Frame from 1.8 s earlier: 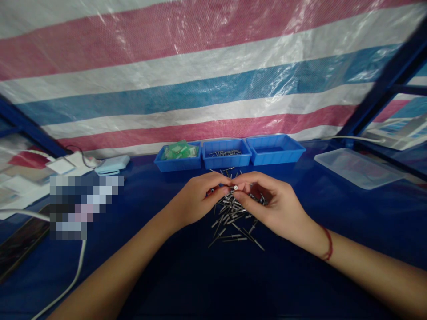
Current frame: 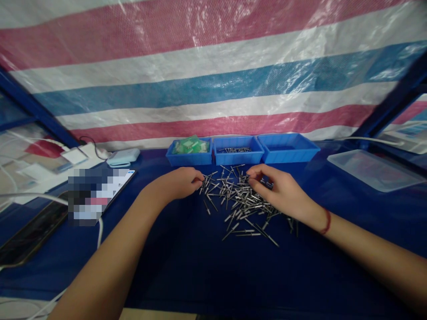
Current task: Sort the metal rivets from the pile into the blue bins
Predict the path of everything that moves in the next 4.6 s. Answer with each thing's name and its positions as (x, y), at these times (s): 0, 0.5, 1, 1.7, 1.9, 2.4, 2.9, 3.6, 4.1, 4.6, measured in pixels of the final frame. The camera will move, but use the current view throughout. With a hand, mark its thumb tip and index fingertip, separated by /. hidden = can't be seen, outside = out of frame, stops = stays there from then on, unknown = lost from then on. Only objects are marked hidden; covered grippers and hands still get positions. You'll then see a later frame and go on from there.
metal rivet: hidden hidden hidden hidden hidden hidden (247, 189) (251, 178) stops
left hand: (201, 182)/(204, 186) (210, 182)/(212, 180) (237, 195)/(243, 194) (245, 203)/(248, 199) (245, 204)/(248, 199) (244, 204)/(247, 199) (253, 195)/(246, 197) (252, 187)/(250, 189) stops
right hand: (252, 180)/(248, 177) (255, 180)/(250, 180) (263, 183)/(258, 191) (260, 197)/(253, 202) (258, 198)/(252, 204) (257, 197)/(253, 202) (252, 187)/(248, 189) (253, 181)/(251, 180) stops

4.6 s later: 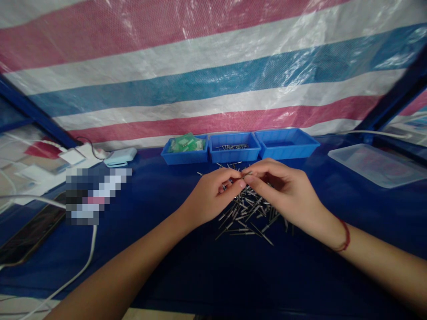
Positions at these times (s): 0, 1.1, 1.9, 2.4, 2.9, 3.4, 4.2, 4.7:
metal rivet: (242, 175) (248, 180) (259, 139) hidden hidden hidden hidden hidden
left hand: (245, 183)/(245, 186) (249, 184)/(249, 181) (233, 176)/(228, 163) (219, 173)/(223, 171) (245, 195)/(248, 191) (247, 193)/(246, 193) (239, 191)/(242, 195) (243, 180)/(246, 181)
right hand: (248, 179)/(244, 178) (248, 186)/(240, 185) (262, 147)/(258, 147) (254, 153)/(250, 156) (257, 174)/(252, 179) (258, 176)/(252, 181) (253, 183)/(247, 188) (252, 182)/(250, 184)

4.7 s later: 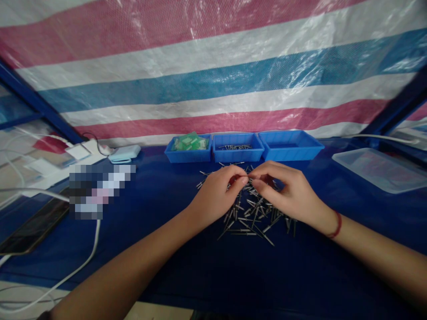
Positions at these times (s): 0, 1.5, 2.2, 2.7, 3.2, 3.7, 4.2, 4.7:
metal rivet: (249, 178) (250, 175) (250, 178) (252, 180) (250, 178) (249, 136) hidden hidden
left hand: (246, 180)/(248, 181) (249, 181)/(249, 181) (251, 183)/(252, 180) (253, 185)/(257, 181) (249, 183)/(256, 174) (218, 167)/(227, 166) (233, 188)/(235, 189) (237, 190)/(235, 194)
right hand: (255, 182)/(252, 184) (253, 178)/(250, 177) (250, 185)/(247, 180) (251, 187)/(248, 183) (252, 183)/(251, 181) (255, 138)/(253, 138) (267, 166)/(264, 168) (260, 176)/(256, 178)

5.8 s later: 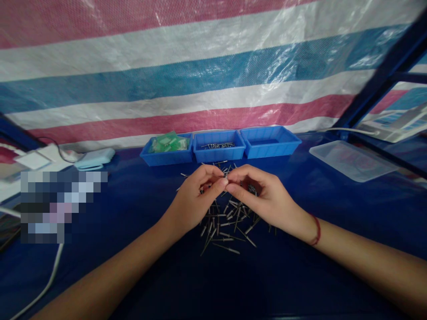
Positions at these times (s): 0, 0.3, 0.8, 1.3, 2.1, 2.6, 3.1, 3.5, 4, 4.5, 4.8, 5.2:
metal rivet: (225, 177) (227, 182) (231, 180) (229, 181) (228, 180) (225, 146) hidden hidden hidden hidden hidden hidden
left hand: (225, 181)/(223, 179) (227, 184)/(225, 177) (229, 187)/(233, 188) (226, 186)/(228, 182) (230, 190)/(232, 174) (214, 200)/(220, 201) (232, 270)/(220, 253) (236, 233)/(229, 232) (240, 235)/(232, 235) (240, 234)/(234, 234) (221, 196)/(223, 198) (226, 184)/(223, 183)
right hand: (228, 188)/(225, 183) (229, 193)/(228, 187) (233, 186)/(231, 182) (232, 184)/(228, 182) (231, 186)/(227, 184) (229, 142)/(229, 141) (249, 159)/(246, 160) (241, 179)/(233, 177) (236, 184)/(232, 186) (238, 184)/(235, 192) (231, 180)/(229, 184) (224, 186)/(220, 190)

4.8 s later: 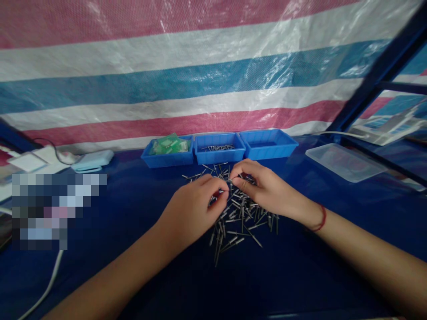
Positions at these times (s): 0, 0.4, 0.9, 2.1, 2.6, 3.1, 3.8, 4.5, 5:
metal rivet: (230, 180) (231, 180) (231, 180) (236, 168) hidden hidden hidden hidden hidden
left hand: (225, 196)/(226, 198) (230, 184)/(227, 183) (230, 183)/(227, 182) (223, 178)/(227, 171) (215, 190)/(220, 191) (216, 191)/(218, 191) (214, 187)/(214, 192) (222, 199)/(219, 198) (226, 182)/(224, 183)
right hand: (233, 180)/(231, 184) (229, 185)/(225, 190) (230, 188)/(222, 192) (239, 170)/(237, 169) (235, 155)/(232, 144) (244, 170)/(243, 162) (243, 175)/(239, 170) (241, 177)/(237, 172) (238, 182)/(235, 176)

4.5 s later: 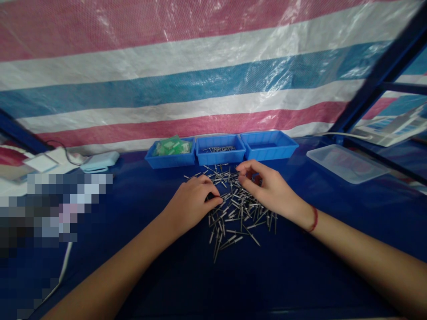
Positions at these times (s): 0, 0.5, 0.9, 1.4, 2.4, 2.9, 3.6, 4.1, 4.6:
metal rivet: hidden (227, 178) (234, 183) (235, 180) (234, 152) hidden hidden hidden hidden
left hand: (221, 199)/(219, 199) (224, 182)/(223, 183) (233, 189)/(230, 189) (230, 187)/(230, 185) (217, 177)/(215, 162) (198, 177)/(204, 174) (218, 178)/(217, 181) (227, 184)/(219, 182) (218, 179)/(217, 183)
right hand: (240, 178)/(236, 173) (237, 182)/(234, 176) (236, 184)/(235, 184) (239, 184)/(235, 184) (241, 152)/(237, 160) (232, 154)/(231, 152) (245, 171)/(239, 170) (244, 175)/(236, 174) (243, 174)/(237, 173)

